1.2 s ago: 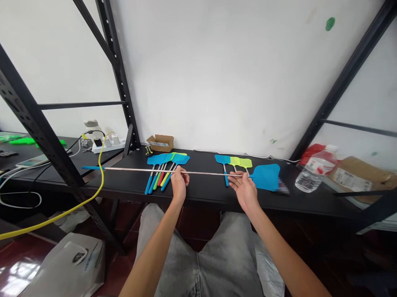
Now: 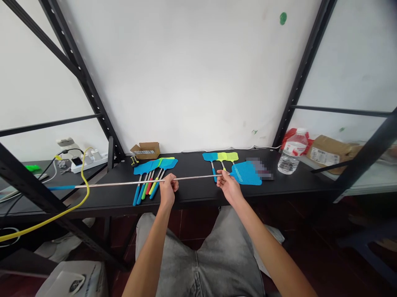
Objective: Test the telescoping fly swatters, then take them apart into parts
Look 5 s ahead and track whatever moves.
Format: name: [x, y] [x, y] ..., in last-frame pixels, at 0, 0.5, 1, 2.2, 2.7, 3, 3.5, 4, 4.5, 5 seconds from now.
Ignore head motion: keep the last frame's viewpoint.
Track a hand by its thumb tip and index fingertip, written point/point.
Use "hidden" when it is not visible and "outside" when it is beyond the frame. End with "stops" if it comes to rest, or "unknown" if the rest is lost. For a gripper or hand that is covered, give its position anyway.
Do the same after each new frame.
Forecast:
blue telescoping fly swatter: [177, 179] [177, 179] [182, 181] [204, 176] [215, 174] [231, 176] [220, 175] [223, 175] [240, 173] [229, 175]
left hand: [174, 176]/[173, 183] [176, 176]/[175, 184] [158, 174]/[166, 184] [162, 176]/[166, 187] [164, 174]/[169, 187] [162, 174]/[167, 187] [167, 175]/[169, 187] [170, 173]/[173, 188] [173, 174]/[172, 186] [175, 174]/[173, 187]
right hand: [223, 171]/[219, 172] [228, 169]/[221, 171] [242, 167]/[235, 169] [264, 164]/[251, 167] [272, 161]/[257, 164] [290, 166]/[277, 166] [265, 166]/[252, 170] [258, 165]/[245, 170] [273, 163]/[259, 167] [248, 168]/[234, 173]

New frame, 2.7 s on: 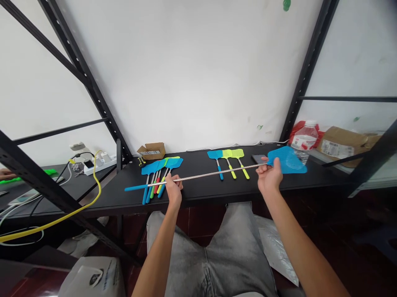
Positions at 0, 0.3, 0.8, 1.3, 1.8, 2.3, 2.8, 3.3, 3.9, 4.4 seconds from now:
blue telescoping fly swatter: [220, 172] [236, 172] [225, 173] [229, 172] [246, 170] [235, 172] [227, 175] stops
left hand: [170, 173]/[175, 186] [168, 174]/[174, 186] [173, 175]/[175, 186] [175, 172]/[179, 187] [179, 173]/[178, 184] [180, 173]/[180, 185] [188, 173]/[185, 187] [195, 175]/[188, 189] [195, 176]/[190, 191] [199, 177]/[193, 191]
right hand: [279, 156]/[264, 160] [299, 160]/[284, 161] [272, 161]/[258, 166] [264, 160]/[251, 166] [281, 158]/[266, 163] [254, 164]/[240, 169] [236, 170]/[221, 175] [238, 166]/[224, 171] [235, 169]/[222, 174] [226, 168]/[217, 172]

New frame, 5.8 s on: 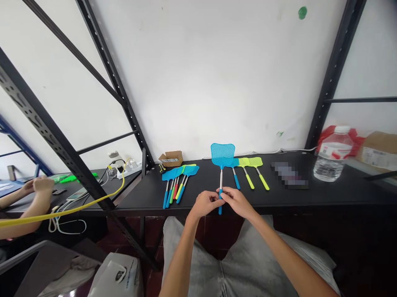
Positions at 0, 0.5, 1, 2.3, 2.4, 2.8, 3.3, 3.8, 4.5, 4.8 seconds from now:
blue telescoping fly swatter: [221, 174] [225, 174] [224, 174] [220, 171] [219, 170] [210, 167] [210, 167] [217, 166] [222, 167] [223, 167]
left hand: [224, 201]/[218, 206] [223, 201]/[218, 207] [224, 203]/[220, 207] [221, 196]/[219, 198] [219, 195]/[220, 198] [217, 192]/[219, 191] [217, 193]/[221, 190] [219, 195]/[220, 193] stops

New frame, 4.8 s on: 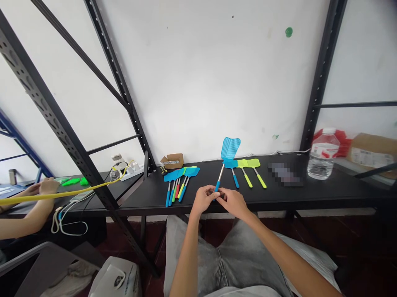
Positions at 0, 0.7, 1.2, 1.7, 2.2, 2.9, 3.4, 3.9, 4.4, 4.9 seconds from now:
blue telescoping fly swatter: [223, 166] [214, 175] [213, 176] [212, 177] [211, 178] [217, 174] [215, 175] [215, 174] [216, 175] [222, 174]
left hand: [220, 193]/[220, 192] [216, 189]/[216, 189] [215, 187]/[218, 187] [216, 191]/[215, 188] [213, 194]/[217, 188] [212, 193]/[218, 189] [212, 193]/[219, 190] [214, 191]/[219, 188] [228, 189]/[226, 182] [227, 189]/[227, 184]
right hand: [218, 196]/[217, 196] [218, 196]/[215, 189] [217, 197]/[214, 187] [217, 197]/[216, 189] [219, 197]/[218, 198] [218, 197]/[215, 196] [219, 197]/[216, 196] [219, 196]/[215, 195] [235, 187]/[233, 184] [235, 188]/[231, 186]

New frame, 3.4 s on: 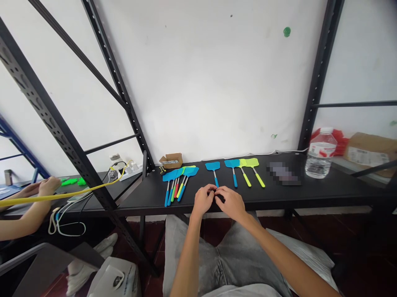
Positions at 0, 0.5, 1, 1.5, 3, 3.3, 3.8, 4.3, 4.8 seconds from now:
blue telescoping fly swatter: [215, 174] [214, 174] [215, 174] [221, 173] stops
blue telescoping fly swatter: [185, 181] [185, 181] [185, 181] [185, 181] [185, 181] [185, 181] [194, 180] [213, 170] [234, 178]
left hand: [212, 192]/[218, 190] [213, 191]/[218, 187] [227, 189]/[225, 182] [226, 188]/[226, 183] [195, 187]/[193, 182] [189, 188]/[184, 182] [187, 186]/[188, 186] [208, 182]/[210, 181] [236, 181]/[237, 188]
right hand: [218, 196]/[215, 195] [218, 195]/[214, 195] [234, 186]/[232, 183] [234, 187]/[230, 185] [230, 188]/[229, 183] [230, 188]/[229, 183] [230, 188]/[229, 183] [230, 182]/[227, 177] [234, 172]/[230, 174]

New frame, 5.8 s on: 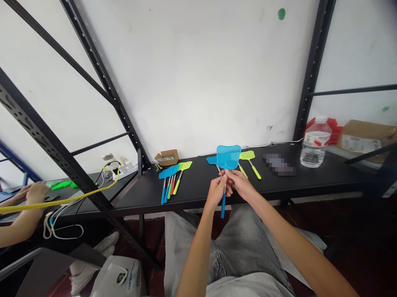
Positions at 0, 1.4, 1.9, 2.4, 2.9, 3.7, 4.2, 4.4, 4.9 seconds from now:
blue telescoping fly swatter: [225, 179] [225, 182] [226, 181] [232, 178] [243, 176] [226, 176] [230, 172] [228, 176] [227, 180]
left hand: [227, 175]/[231, 184] [225, 176]/[229, 184] [227, 178]/[230, 185] [231, 180]/[234, 189] [237, 187]/[238, 196] [227, 179]/[230, 188] [232, 179]/[232, 190] [229, 181]/[230, 193] [228, 187]/[231, 199]
right hand: [226, 170]/[222, 173] [225, 171]/[225, 179] [228, 168]/[224, 173] [237, 163]/[234, 168] [252, 157]/[250, 161] [224, 172]/[221, 178] [228, 169]/[228, 177] [226, 170]/[225, 178] [225, 170]/[225, 179]

